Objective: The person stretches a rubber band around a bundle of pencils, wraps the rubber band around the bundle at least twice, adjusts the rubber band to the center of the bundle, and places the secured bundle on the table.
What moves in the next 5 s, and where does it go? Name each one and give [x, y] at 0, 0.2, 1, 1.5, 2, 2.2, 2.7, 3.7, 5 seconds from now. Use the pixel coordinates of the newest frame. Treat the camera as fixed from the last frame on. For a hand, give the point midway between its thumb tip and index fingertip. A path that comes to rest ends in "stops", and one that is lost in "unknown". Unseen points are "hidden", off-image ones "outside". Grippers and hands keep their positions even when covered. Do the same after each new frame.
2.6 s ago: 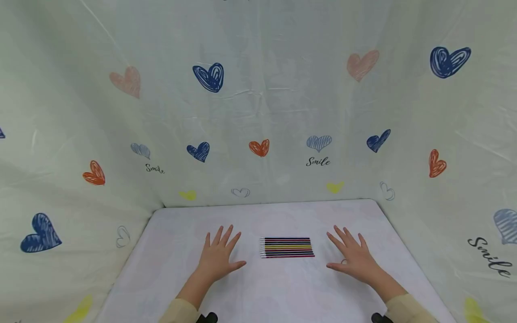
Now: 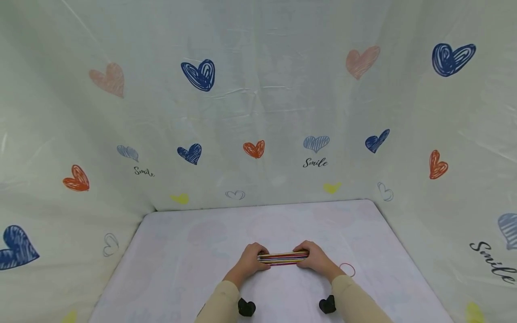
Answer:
bundle of colored pencils: [282, 258] [282, 258] [282, 262] [281, 264] [280, 270] [280, 270] [278, 267] stops
left hand: [267, 265] [267, 265] [266, 268] [266, 271] [265, 279] [265, 280] [265, 278] [266, 282] [268, 281]
right hand: [293, 261] [293, 262] [293, 267] [294, 272] [295, 279] [293, 278] [289, 273] [285, 270] [287, 255]

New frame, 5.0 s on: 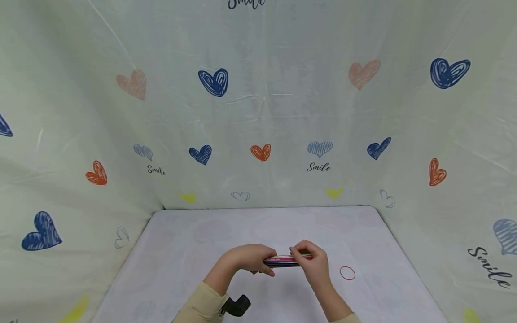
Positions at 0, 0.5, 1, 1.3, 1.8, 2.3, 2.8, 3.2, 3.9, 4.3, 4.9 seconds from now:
bundle of colored pencils: [279, 262] [280, 262] [280, 259] [281, 259] [281, 260] [281, 261] [274, 263] [281, 264] [286, 262] [279, 264] [269, 264]
left hand: [271, 276] [274, 276] [268, 274] [269, 274] [270, 275] [272, 276] [266, 277] [273, 279] [277, 278] [271, 279] [261, 278]
right hand: [290, 252] [298, 248] [291, 253] [287, 254] [285, 257] [288, 258] [300, 261] [297, 256] [299, 254] [304, 256] [332, 266]

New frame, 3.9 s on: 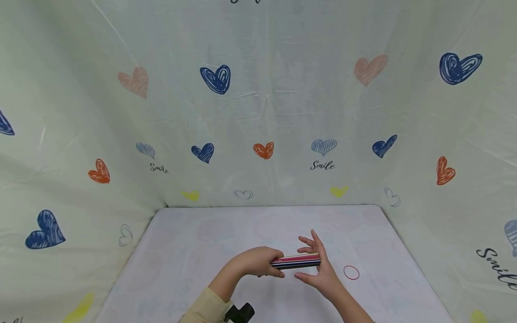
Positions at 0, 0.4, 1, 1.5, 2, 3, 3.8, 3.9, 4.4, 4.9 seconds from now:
bundle of colored pencils: [289, 262] [282, 264] [272, 264] [271, 265] [274, 267] [273, 268] [280, 271] [282, 270] [286, 270] [289, 270]
red rubber band: [351, 272] [351, 272] [351, 272] [353, 272] [351, 269] [348, 275] [331, 267] [325, 267] [316, 272] [313, 268]
left hand: [280, 277] [274, 279] [264, 278] [262, 280] [266, 281] [265, 284] [271, 285] [273, 285] [278, 285] [280, 285]
right hand: [302, 253] [308, 256] [336, 266] [346, 280] [350, 281] [347, 278] [322, 268] [317, 267] [303, 271] [302, 272]

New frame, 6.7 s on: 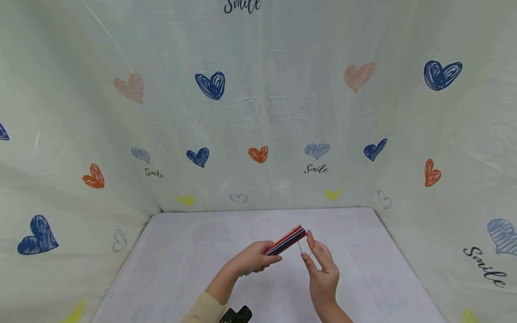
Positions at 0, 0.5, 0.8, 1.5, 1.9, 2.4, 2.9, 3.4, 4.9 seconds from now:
bundle of colored pencils: [279, 247] [280, 246] [277, 249] [277, 264] stops
red rubber band: [300, 245] [303, 241] [302, 244] [305, 259] [301, 263] [300, 261] [299, 260] [297, 261] [293, 262]
left hand: [278, 261] [278, 261] [274, 266] [267, 279] [266, 278] [267, 275] [266, 276] [264, 276] [269, 279]
right hand: [303, 246] [309, 239] [308, 242] [300, 259] [298, 263] [299, 263] [298, 264] [296, 265] [293, 266]

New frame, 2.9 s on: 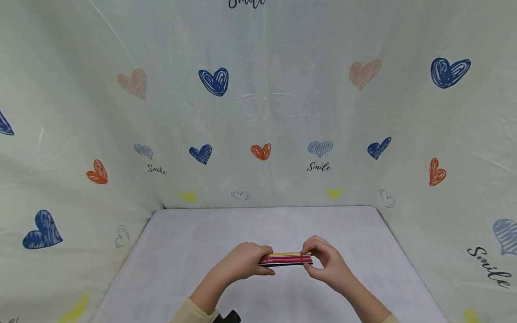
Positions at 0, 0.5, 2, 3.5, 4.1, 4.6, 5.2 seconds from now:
red rubber band: [301, 258] [300, 259] [295, 260] [291, 262] [295, 259] [295, 255] [293, 253]
left hand: [268, 274] [267, 273] [271, 277] [274, 279] [266, 274] [265, 261] [268, 260]
right hand: [300, 262] [299, 263] [295, 264] [290, 266] [294, 262] [295, 258] [289, 257]

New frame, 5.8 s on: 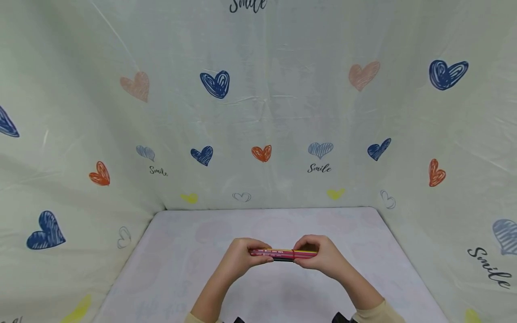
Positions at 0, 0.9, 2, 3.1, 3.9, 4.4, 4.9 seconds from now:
red rubber band: [293, 255] [290, 257] [288, 256] [284, 258] [280, 254] [278, 247] [274, 247]
left hand: [271, 259] [272, 262] [277, 262] [282, 263] [273, 259] [265, 246] [264, 243]
right hand: [292, 260] [291, 261] [287, 265] [282, 270] [296, 246] [297, 246] [292, 244]

